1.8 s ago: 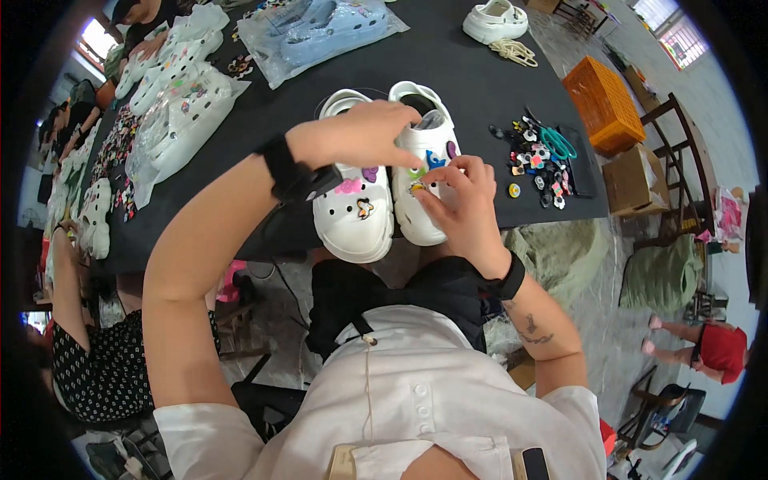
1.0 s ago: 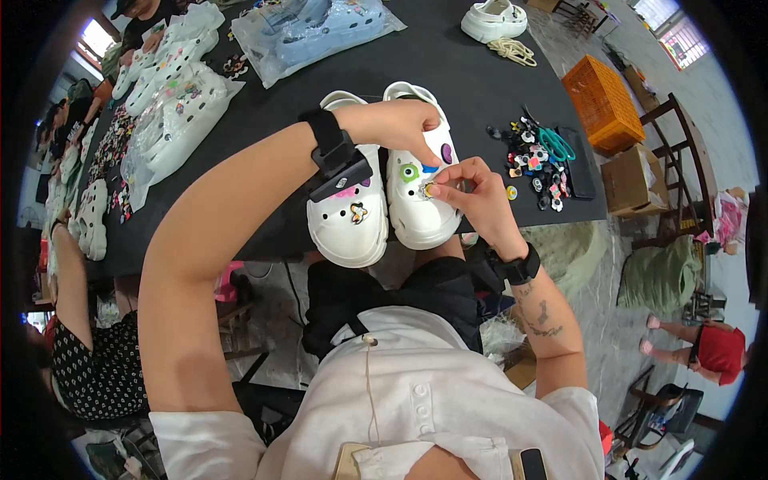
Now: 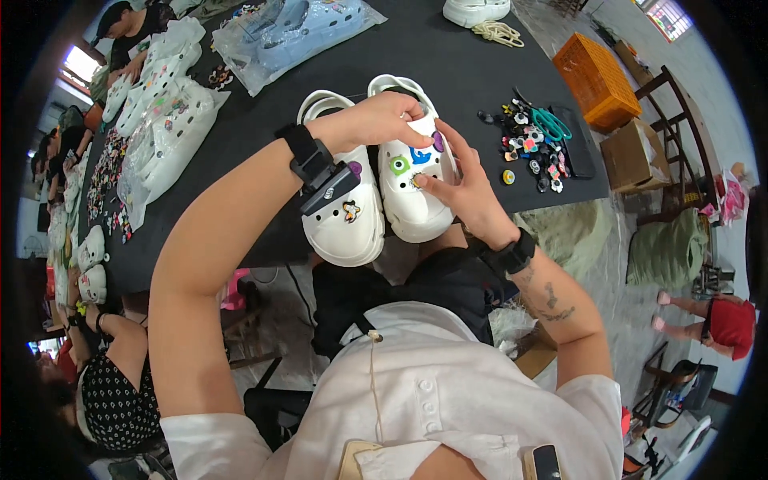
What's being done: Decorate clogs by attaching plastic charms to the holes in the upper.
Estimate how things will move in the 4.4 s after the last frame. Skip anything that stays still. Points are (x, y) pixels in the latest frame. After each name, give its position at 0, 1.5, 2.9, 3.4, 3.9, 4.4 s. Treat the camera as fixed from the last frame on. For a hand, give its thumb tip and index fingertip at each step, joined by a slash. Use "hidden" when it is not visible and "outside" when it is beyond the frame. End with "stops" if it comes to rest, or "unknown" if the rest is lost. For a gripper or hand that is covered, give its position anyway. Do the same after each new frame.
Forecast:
white clog with pink charm: (343, 206) (343, 206) (333, 207) (141, 276) (120, 246) (109, 230)
white clog with purple and blue charms: (415, 166) (441, 161) (403, 172) (175, 249) (152, 238) (148, 245)
small yellow charm: (418, 181) hidden (119, 274) stops
left hand: (429, 147)/(425, 131) (410, 182)/(416, 126) (406, 166)/(392, 141) (169, 260)/(158, 242) (141, 245)/(133, 236) (134, 254)/(129, 247)
right hand: (418, 182)/(440, 124) (422, 188)/(438, 128) (468, 179)/(461, 148) (469, 186)/(455, 159) (459, 193)/(448, 166) (454, 200)/(444, 177)

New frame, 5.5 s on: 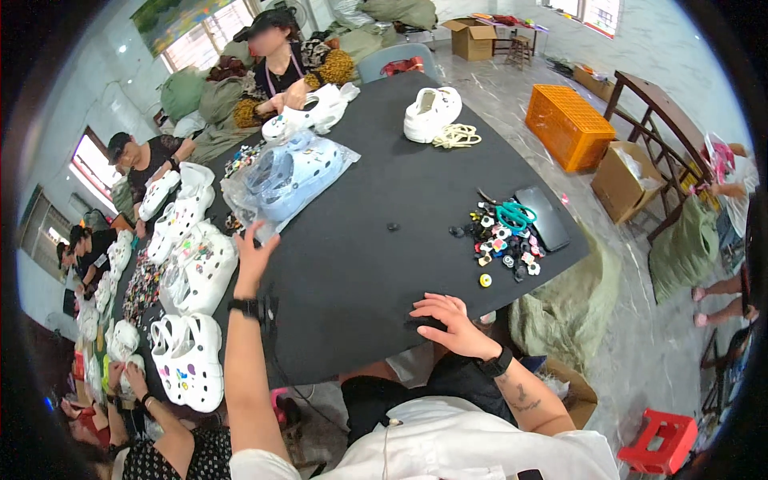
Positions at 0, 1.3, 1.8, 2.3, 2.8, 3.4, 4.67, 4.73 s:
light blue clog with pink and green charms: (278, 170) (304, 279) (291, 286) (306, 317) (252, 343) (248, 429) (334, 338) (336, 338)
light blue clog with yellow and blue charms: (302, 180) (368, 295) (334, 325) (343, 378) (297, 395) (205, 384) (393, 325) (395, 325)
clear plastic bag: (288, 180) (339, 302) (315, 309) (331, 334) (358, 311) (360, 239) (370, 224) (370, 224)
left hand: (280, 243)/(264, 224) (330, 324)/(305, 300) (296, 341)/(281, 322) (254, 373)/(249, 353) (238, 404)/(231, 387) (233, 438)/(220, 422) (358, 301)/(381, 302) (355, 303)/(384, 298)
right hand: (421, 333)/(415, 317) (419, 281)/(414, 264) (401, 259)/(400, 236) (360, 298)/(359, 294) (416, 238)/(415, 242) (450, 206)/(438, 200) (412, 373)/(428, 297) (413, 372)/(427, 299)

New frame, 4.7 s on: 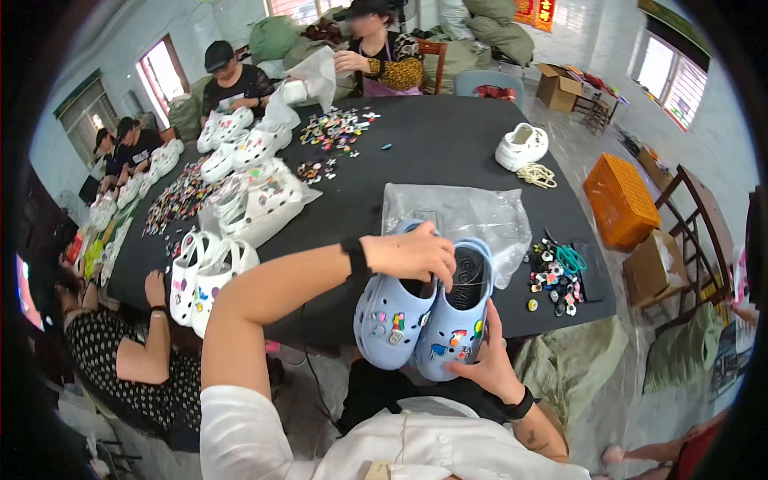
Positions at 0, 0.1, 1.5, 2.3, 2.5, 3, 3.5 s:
light blue clog with pink and green charms: (394, 310) (396, 311) hidden (407, 290) stops
light blue clog with yellow and blue charms: (456, 314) (458, 316) (475, 288) stops
clear plastic bag: (462, 218) (462, 218) (376, 319) (398, 367) (386, 384) (410, 375) (444, 331)
left hand: (424, 284)/(444, 292) (420, 285)/(448, 290) (371, 359)/(376, 333) (404, 426)/(390, 370) (354, 400)/(350, 368) (404, 397)/(399, 379) (391, 409)/(379, 344)
right hand: (448, 367)/(488, 302) (450, 366)/(487, 303) (442, 363)/(442, 268) (406, 411)/(386, 387) (413, 429)/(389, 411) (413, 421)/(385, 338) (437, 362)/(450, 329)

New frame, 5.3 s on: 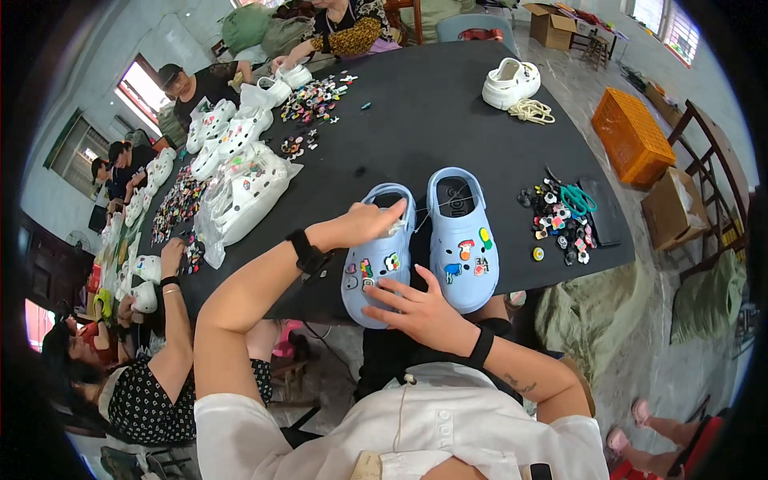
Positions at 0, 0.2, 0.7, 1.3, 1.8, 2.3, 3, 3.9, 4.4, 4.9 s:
light blue clog with pink and green charms: (378, 258) (381, 256) (378, 256) (392, 257) stops
letter B charm: (368, 284) (368, 284) (368, 284) (368, 284) (368, 284) (368, 284) (342, 274) (517, 245) (556, 230) hidden
left hand: (401, 217)/(383, 233) (386, 206)/(376, 181) (377, 288)/(386, 230) (402, 258)/(387, 236) (410, 323)/(361, 244) (417, 294)/(377, 284) (382, 270)/(377, 275) (408, 326)/(408, 348) (385, 336)/(391, 351) (319, 264)/(316, 261)
right hand: (393, 324)/(369, 311) (394, 324)/(370, 310) (396, 325)/(370, 311) (438, 332)/(425, 314) (459, 310)/(497, 235) (459, 311)/(499, 238) (432, 319)/(413, 287) (534, 249)/(537, 253) (560, 229)/(568, 233) (550, 269)/(552, 271)

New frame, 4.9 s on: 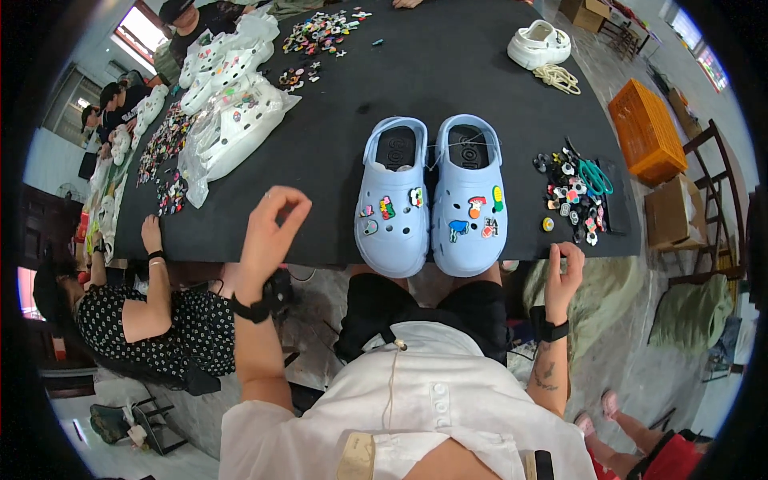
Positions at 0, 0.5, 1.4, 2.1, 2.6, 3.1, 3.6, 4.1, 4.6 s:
light blue clog with pink and green charms: (392, 202) (392, 206) (199, 220) (199, 200) stops
light blue clog with yellow and blue charms: (469, 198) (469, 203) (234, 223) (234, 209) stops
green woven sack: (588, 298) (588, 298) (588, 298) (609, 273) (585, 262) (593, 256) (627, 238) stops
left hand: (308, 208)/(305, 204) (453, 197)/(448, 169) (198, 214)/(204, 207) (445, 270)/(468, 199) (440, 266)/(465, 195) unknown
right hand: (555, 246)/(557, 248) (551, 250)/(553, 248) (551, 247)/(554, 241) (574, 281)/(574, 277) (608, 297)/(611, 305) (576, 281)/(578, 284) (596, 258)/(595, 263) (570, 294)/(577, 294) (576, 302)/(588, 296)

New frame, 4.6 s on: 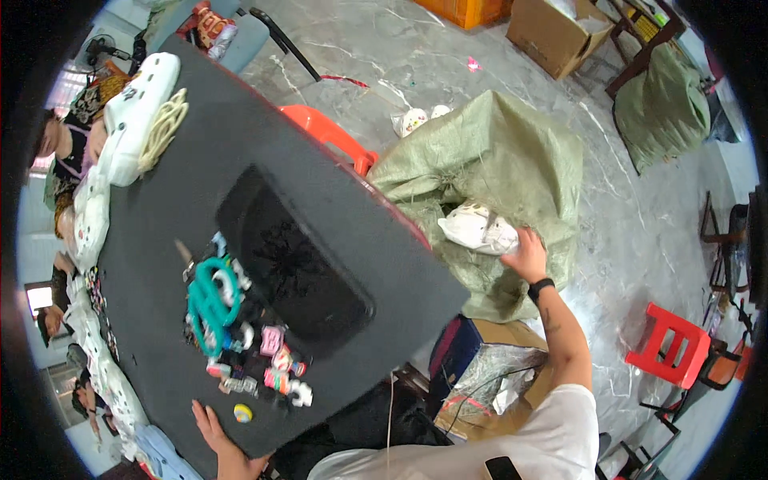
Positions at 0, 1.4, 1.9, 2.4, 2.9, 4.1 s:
white clog with colorful charms: (470, 226) (177, 479) (181, 427) outside outside (178, 465)
white clog with colorful charms: (494, 235) hidden (186, 405) (171, 478) (171, 478) (172, 445)
clear plastic bag: (480, 229) (185, 474) (203, 427) outside outside outside
left hand: (268, 447)/(204, 408) outside/(184, 473) (212, 455)/(200, 437) outside unknown
right hand: (507, 255)/(518, 232) (124, 478)/(128, 466) outside unknown

